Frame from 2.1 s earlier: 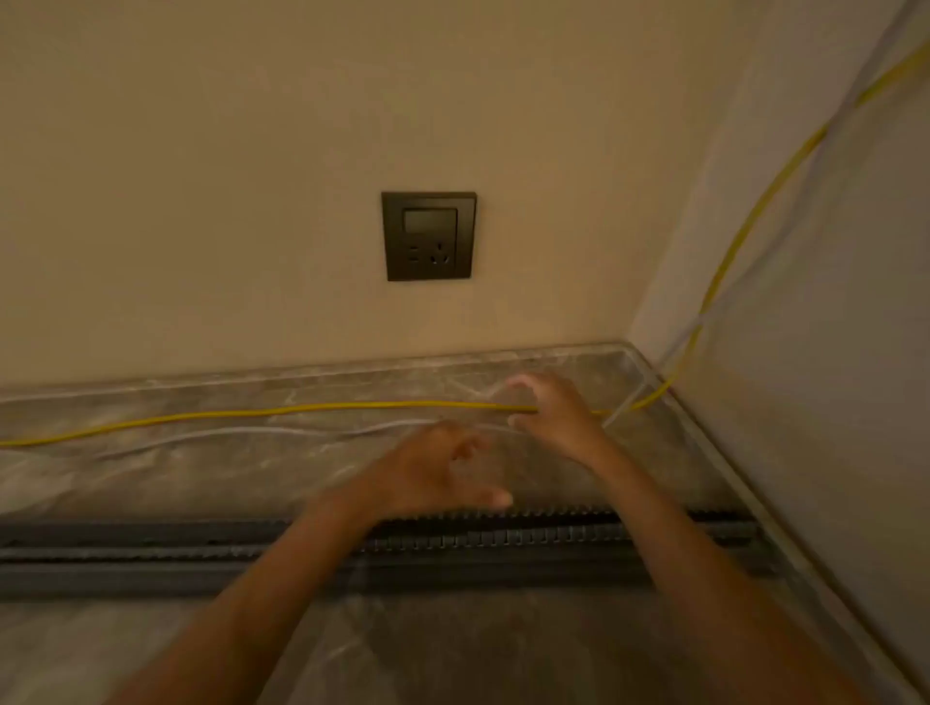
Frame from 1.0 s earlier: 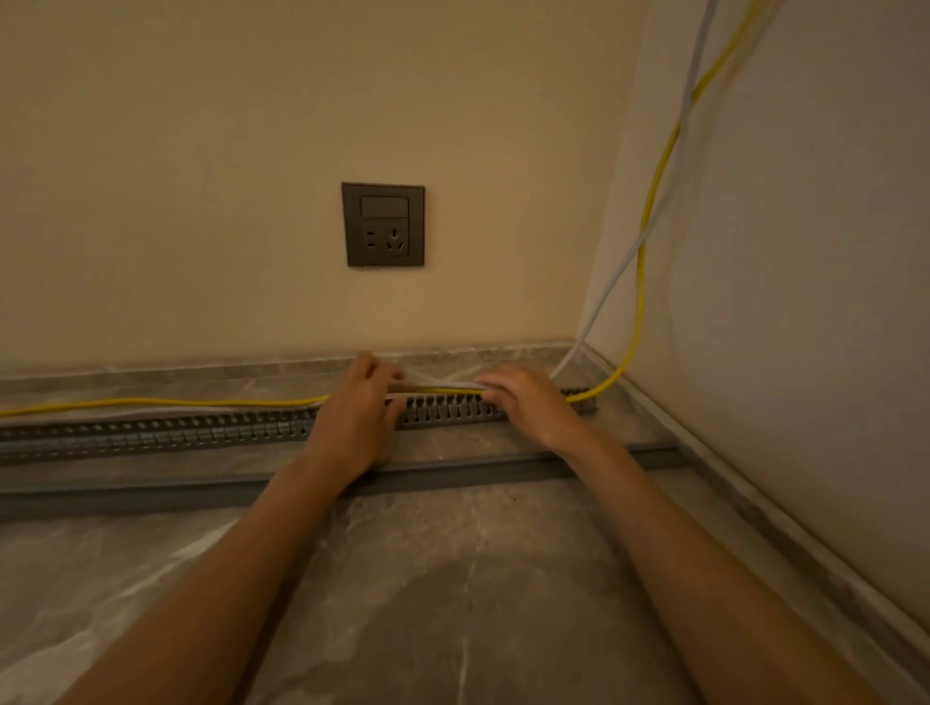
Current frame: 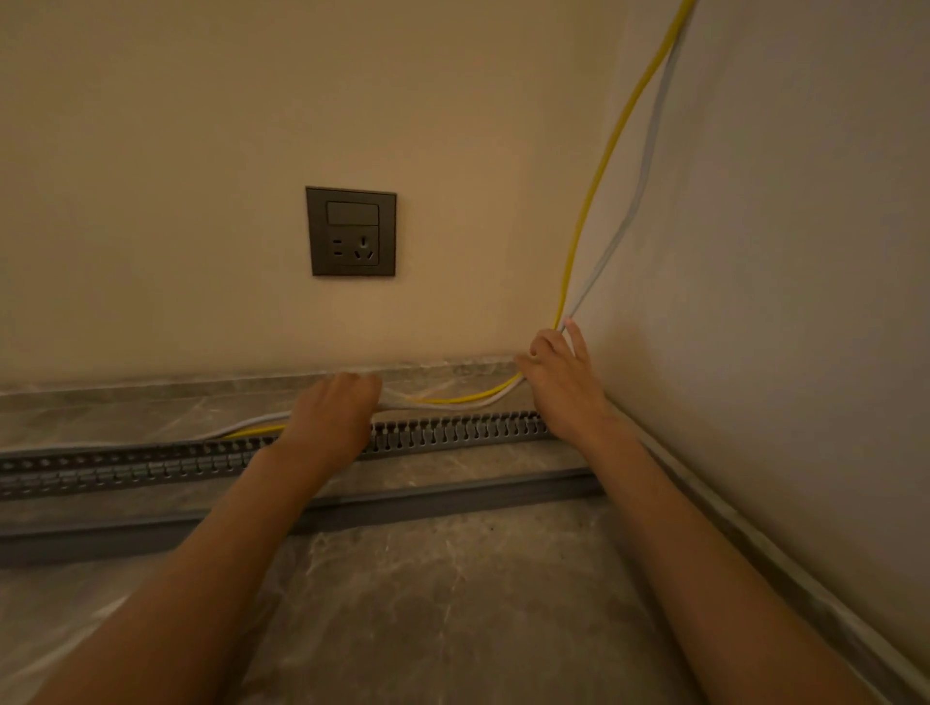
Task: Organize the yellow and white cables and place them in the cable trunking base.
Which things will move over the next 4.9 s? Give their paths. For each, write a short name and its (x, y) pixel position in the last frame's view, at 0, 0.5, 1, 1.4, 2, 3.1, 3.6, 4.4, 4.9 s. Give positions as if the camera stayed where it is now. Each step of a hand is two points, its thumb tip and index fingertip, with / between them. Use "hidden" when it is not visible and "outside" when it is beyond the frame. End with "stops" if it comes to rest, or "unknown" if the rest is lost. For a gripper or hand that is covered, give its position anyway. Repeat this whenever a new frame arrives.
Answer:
yellow and white cables: (436, 401) (481, 384) (402, 429) (407, 424) (388, 423) (276, 406) (338, 404) (305, 391) (312, 404)
grey slotted trunking base: (240, 455) (240, 455) (240, 455) (240, 455) (342, 448) (209, 436) (136, 447) (87, 438) (89, 439)
left hand: (360, 408)/(371, 397) (458, 386)/(457, 386) (520, 424)/(516, 412) (515, 409)/(497, 415) (494, 421)/(500, 401) (339, 453)/(342, 435) (307, 400)/(316, 405) (275, 392)/(274, 392) (273, 414)/(307, 391)
right hand: (543, 375)/(517, 345) (529, 377)/(525, 350) (529, 416)/(534, 420) (536, 401)/(535, 408) (553, 428)/(547, 435) (421, 403)/(397, 386) (399, 410)/(404, 401) (368, 407)/(362, 379) (379, 409)/(363, 388)

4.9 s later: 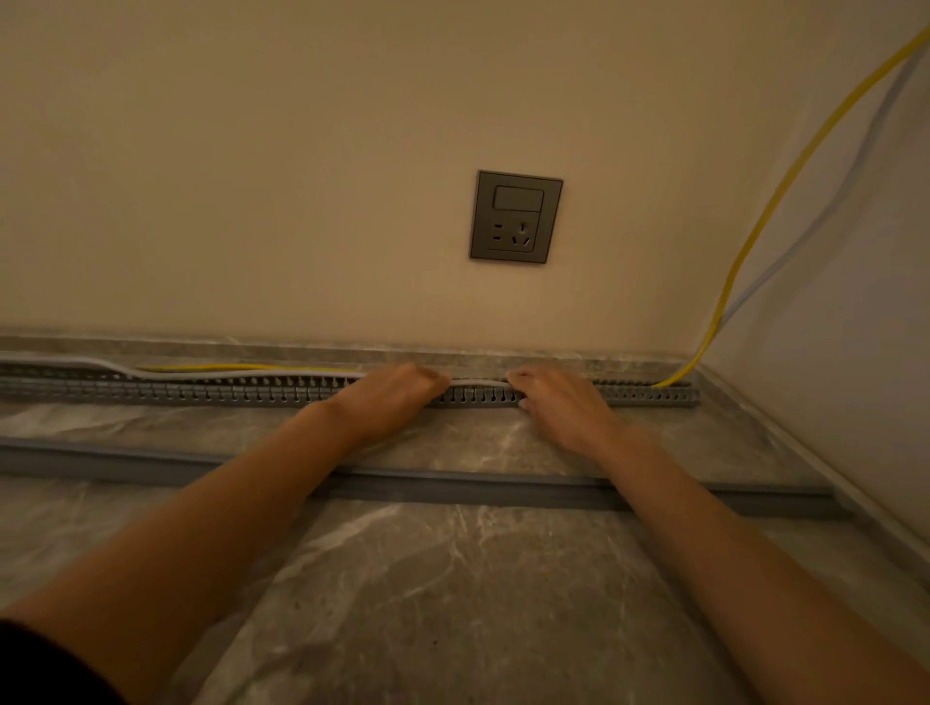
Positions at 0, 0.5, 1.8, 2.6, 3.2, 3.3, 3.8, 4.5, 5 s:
yellow and white cables: (465, 382) (314, 373) (347, 378) (196, 374) (205, 369) (185, 364) (125, 366) (238, 370) (227, 369)
grey slotted trunking base: (305, 391) (283, 392) (333, 386) (233, 386) (233, 383) (204, 379) (166, 383) (282, 381) (273, 380)
left hand: (427, 387)/(454, 369) (403, 379)/(401, 375) (303, 383)/(330, 382) (158, 361)/(153, 360) (148, 368)/(151, 360) (137, 361)/(142, 357) (48, 350)/(68, 357) (9, 353)/(47, 349) outside/(4, 387)
right hand: (521, 395)/(503, 372) (472, 397)/(479, 378) (392, 383)/(368, 353) (220, 390)/(207, 367) (222, 385)/(199, 336) (177, 390)/(158, 355) (137, 381)/(117, 364) (73, 376)/(72, 363) (79, 373)/(65, 344)

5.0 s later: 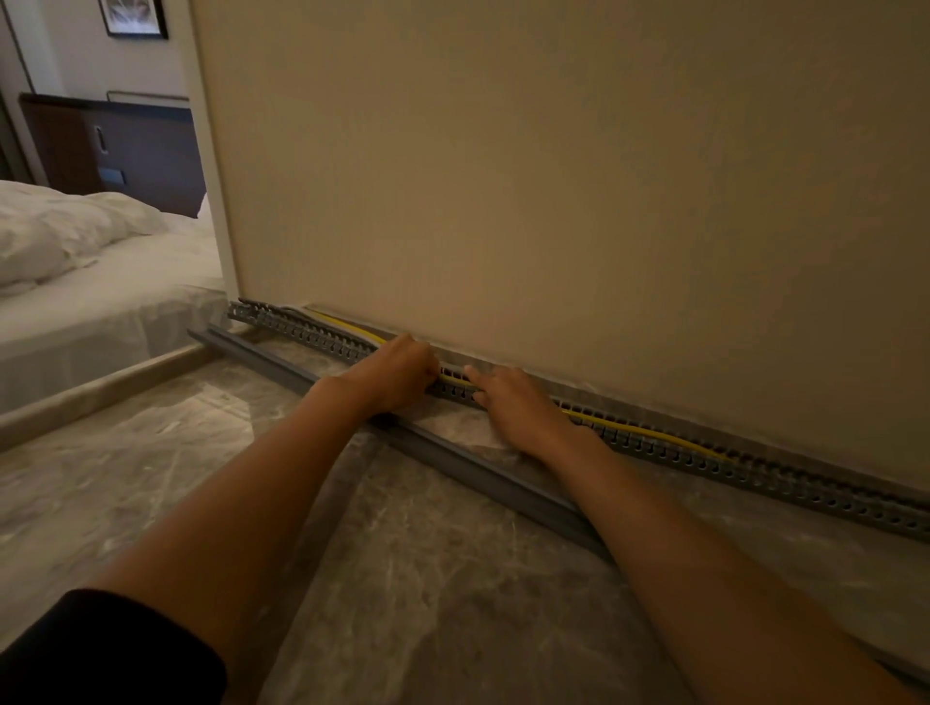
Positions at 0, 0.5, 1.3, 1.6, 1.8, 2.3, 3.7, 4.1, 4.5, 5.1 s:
yellow and white cables: (589, 419) (561, 394) (482, 327) (472, 323) (452, 318) (427, 301) (435, 308) (430, 307) (438, 310) (441, 317)
grey slotted trunking base: (603, 433) (567, 406) (481, 337) (470, 334) (449, 328) (430, 307) (437, 316) (433, 315) (441, 317) (448, 324)
left hand: (423, 371)/(422, 387) (381, 313)/(393, 313) (345, 326)/(345, 332) (346, 326)/(333, 325) (324, 315)/(298, 318) (304, 308)/(271, 290) (281, 292)/(291, 295) (301, 294)/(287, 307) (296, 300)/(283, 301) (290, 317)/(265, 327)
right hand: (477, 390)/(464, 361) (416, 371)/(393, 337) (393, 346)/(386, 333) (355, 341)/(369, 337) (328, 331)/(345, 330) (323, 323)/(337, 328) (348, 328)/(362, 320) (357, 340)/(332, 292) (361, 338)/(323, 297) (345, 345)/(316, 309)

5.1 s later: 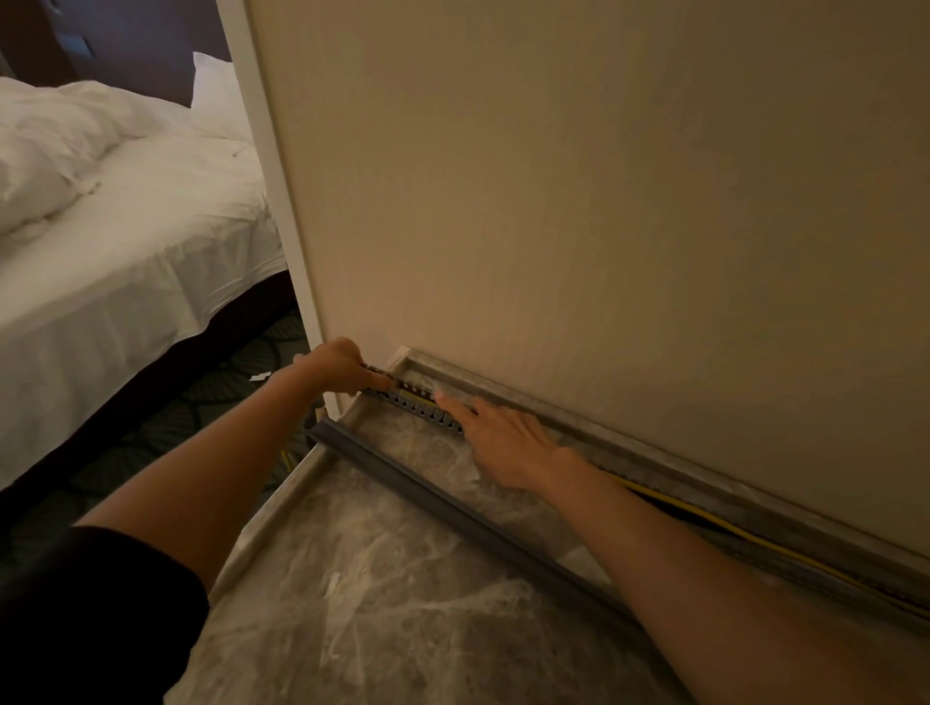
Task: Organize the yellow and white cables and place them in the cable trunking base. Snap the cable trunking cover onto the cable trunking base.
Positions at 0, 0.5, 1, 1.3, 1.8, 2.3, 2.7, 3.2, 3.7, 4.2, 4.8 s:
yellow and white cables: (632, 487) (610, 472) (709, 510) (744, 531) (792, 550) (328, 408) stops
grey slotted trunking base: (647, 504) (617, 493) (784, 564) (844, 602) (911, 645) outside outside outside outside (649, 519) (618, 470)
grey trunking cover strip: (552, 577) (552, 577) (552, 577) (552, 577) (696, 630) (756, 583) (798, 564) (737, 495) (679, 472) (671, 481) (635, 465)
left hand: (396, 380)/(365, 383) (380, 362)/(382, 358) (545, 435)/(545, 411) (647, 563)/(628, 535) (622, 634)/(624, 583) (668, 520)/(656, 504) (677, 512)/(625, 448) (526, 409)/(534, 381) (466, 399)/(465, 365) (408, 375)/(357, 370) (371, 375)/(351, 355)
right hand: (473, 434)/(432, 384) (460, 414)/(460, 395) (600, 483)/(590, 438) (710, 578)/(699, 508) (718, 583)/(700, 509) (716, 574)/(696, 550) (702, 532)/(770, 586) (678, 494)/(701, 497) (630, 479)/(632, 446) (652, 510)/(644, 464) (446, 408)/(452, 368)

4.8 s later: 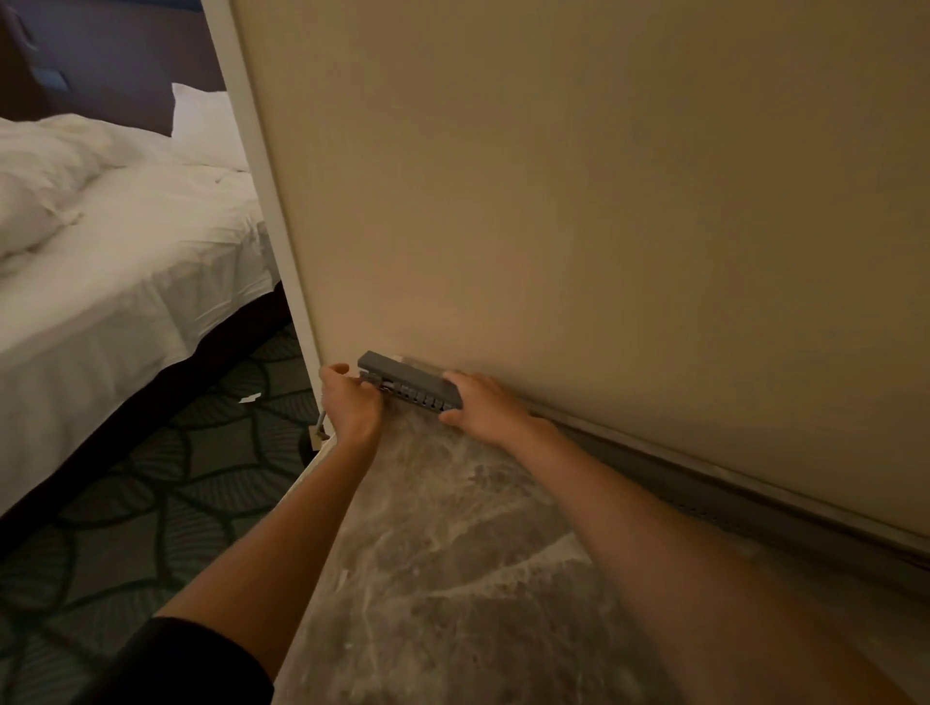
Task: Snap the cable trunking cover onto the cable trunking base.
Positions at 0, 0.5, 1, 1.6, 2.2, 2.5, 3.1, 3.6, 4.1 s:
grey slotted trunking base: (596, 451) (570, 434) (412, 382) (399, 382) (389, 379) (392, 379) (387, 381) (445, 405) (457, 409)
grey trunking cover strip: (618, 456) (603, 448) (421, 371) (395, 365) (390, 367) (392, 368) (396, 373) (475, 403) (606, 455)
left hand: (367, 384)/(346, 366) (373, 378)/(379, 359) (374, 374)/(385, 361) (373, 377)/(385, 359) (372, 375)/(382, 366) (376, 375)/(381, 362) (377, 344)/(383, 362) (372, 345)/(373, 351) (369, 349)/(368, 354)
right hand: (439, 410)/(443, 373) (434, 385)/(434, 371) (427, 381)/(409, 349) (410, 376)/(391, 346) (406, 376)/(378, 348) (403, 372)/(376, 344) (400, 380)/(390, 358) (470, 413)/(470, 382) (471, 411)/(474, 381)

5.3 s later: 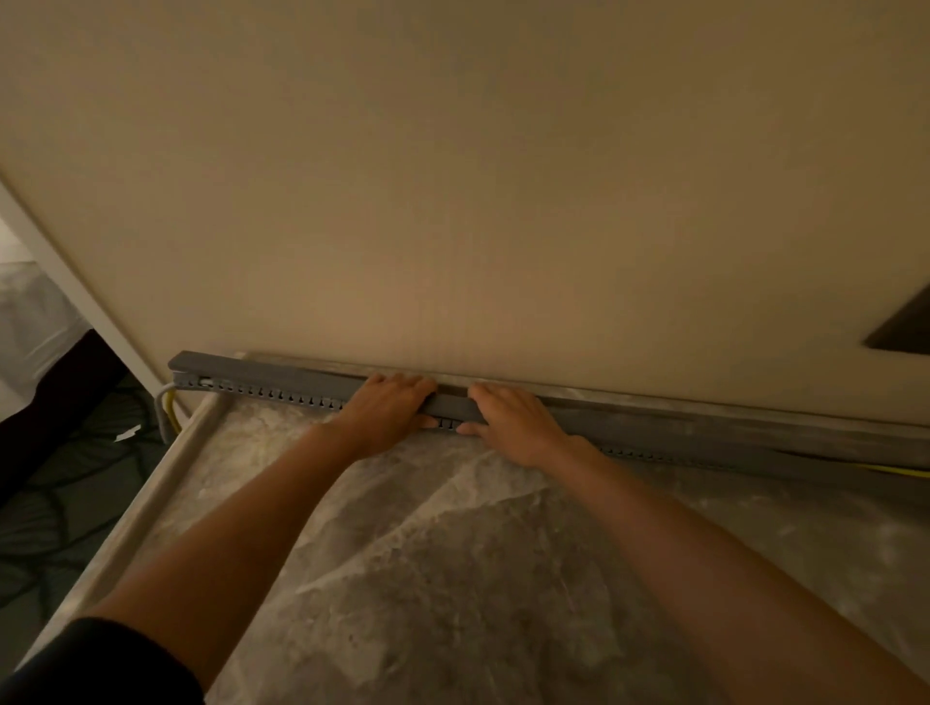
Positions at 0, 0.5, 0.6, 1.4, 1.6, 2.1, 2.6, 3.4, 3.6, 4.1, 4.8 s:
yellow and white cables: (169, 411) (169, 411) (169, 411) (169, 411) (169, 411) (169, 411) (169, 411) (169, 411) outside outside outside
grey slotted trunking base: (453, 424) (453, 424) (453, 424) (453, 424) (453, 424) (453, 424) (453, 424) (653, 472) outside (698, 462) (718, 467)
grey trunking cover strip: (567, 422) (589, 430) (589, 430) (704, 449) (740, 461) (828, 476) (866, 480) (869, 487) (851, 483) outside outside
left hand: (441, 412)/(436, 385) (461, 420)/(438, 390) (492, 424)/(467, 394) (629, 447)/(605, 416) (685, 464)/(666, 431) (877, 504)/(867, 454) outside/(913, 460) outside/(922, 485) outside outside outside
right hand: (454, 422)/(470, 399) (609, 449)/(615, 420) (626, 453)/(631, 423) (768, 482)/(756, 437) (773, 490)/(761, 441) outside outside outside outside outside outside

